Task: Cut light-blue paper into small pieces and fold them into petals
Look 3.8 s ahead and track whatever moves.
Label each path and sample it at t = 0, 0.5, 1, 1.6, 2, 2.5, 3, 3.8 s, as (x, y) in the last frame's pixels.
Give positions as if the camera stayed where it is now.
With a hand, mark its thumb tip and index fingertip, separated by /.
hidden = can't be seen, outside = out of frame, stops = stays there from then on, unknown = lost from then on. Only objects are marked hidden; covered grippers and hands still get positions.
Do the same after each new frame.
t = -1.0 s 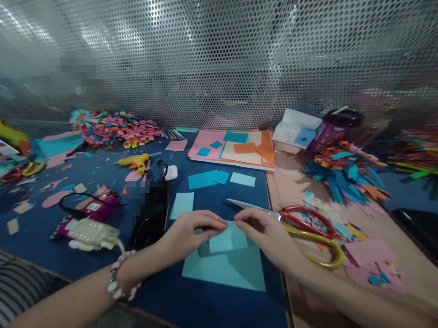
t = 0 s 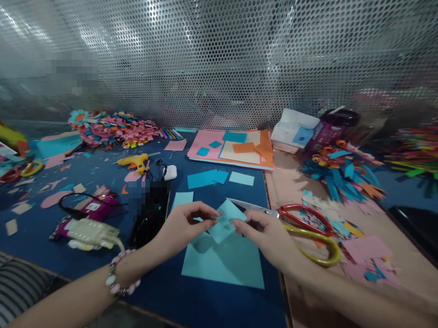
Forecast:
small light-blue paper piece: (227, 222) (225, 222) (228, 224) (231, 225) (221, 216) (233, 252) (241, 272) (233, 228)
left hand: (218, 222)/(218, 219) (218, 221)/(217, 193) (219, 222)/(217, 200) (220, 225)/(217, 205) (219, 224)/(215, 215) (221, 228)/(229, 219) (226, 246)/(231, 237) (221, 229)/(214, 230)
right hand: (233, 221)/(239, 233) (235, 218)/(238, 234) (227, 231)/(227, 245) (219, 244)/(222, 256) (236, 222)/(240, 239) (256, 244)/(257, 258) (263, 260)/(272, 278) unknown

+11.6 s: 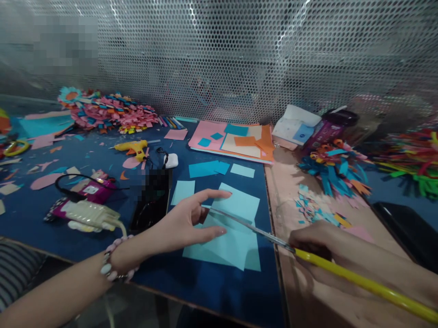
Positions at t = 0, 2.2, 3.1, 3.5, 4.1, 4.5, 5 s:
small light-blue paper piece: (233, 221) (231, 218) (232, 212) (236, 224) (235, 214) (221, 183) (185, 189)
scissors with red and yellow handles: (302, 252) (296, 223) stops
left hand: (226, 232)/(229, 196) (218, 219)/(226, 211) (223, 211)/(220, 210) (221, 229)/(229, 226) (222, 222)/(225, 206) (240, 283)/(238, 264) (235, 278)/(239, 263)
right hand: (305, 254)/(303, 270) (299, 226)/(301, 228) (231, 214)/(242, 212) (248, 225)/(245, 223) (250, 215)/(244, 215) (230, 179)/(238, 185) (192, 182)/(196, 184)

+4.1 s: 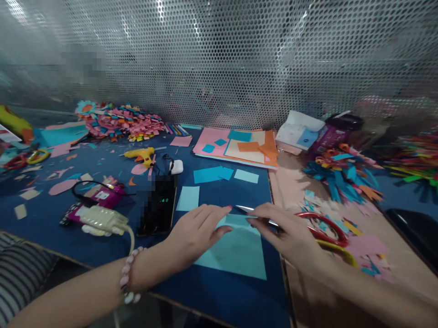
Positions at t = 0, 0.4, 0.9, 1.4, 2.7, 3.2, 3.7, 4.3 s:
small light-blue paper piece: (239, 220) (224, 189) (189, 194) stops
large light-blue paper sheet: (232, 249) (232, 249) (232, 249) (220, 221) (240, 228) (242, 225) (240, 231) (242, 231)
left hand: (226, 228)/(229, 211) (244, 290)/(242, 271) (239, 286)/(244, 270) (240, 282)/(243, 234) (231, 229)/(240, 225) (230, 219)/(228, 222) (228, 217)/(230, 211) (227, 215)/(229, 210)
right hand: (253, 221)/(248, 221) (233, 185)/(241, 191) (196, 188)/(200, 189) (219, 190)/(214, 189) (255, 245)/(252, 243) (250, 217)/(253, 205) (252, 223)/(249, 214) (253, 221)/(253, 217)

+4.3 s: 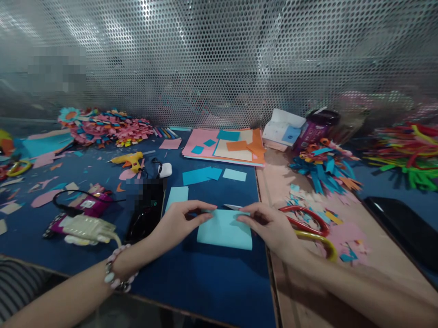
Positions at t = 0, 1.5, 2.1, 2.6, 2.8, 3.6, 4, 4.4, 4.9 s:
large light-blue paper sheet: (225, 229) (223, 234) (223, 236) (224, 232) (225, 235) stops
left hand: (213, 215)/(216, 209) (210, 218)/(213, 218) (208, 223)/(218, 227) (212, 228)/(218, 229) (205, 229)/(217, 229) (213, 228)/(216, 225) (212, 234)/(217, 227) (207, 255)/(220, 226) (209, 257)/(220, 213)
right hand: (238, 218)/(240, 214) (236, 220)/(234, 223) (231, 227)/(227, 227) (220, 257)/(219, 257) (216, 277)/(219, 274) (201, 293)/(205, 270) (194, 294)/(199, 273) (263, 289)/(252, 254) (258, 237)/(251, 222)

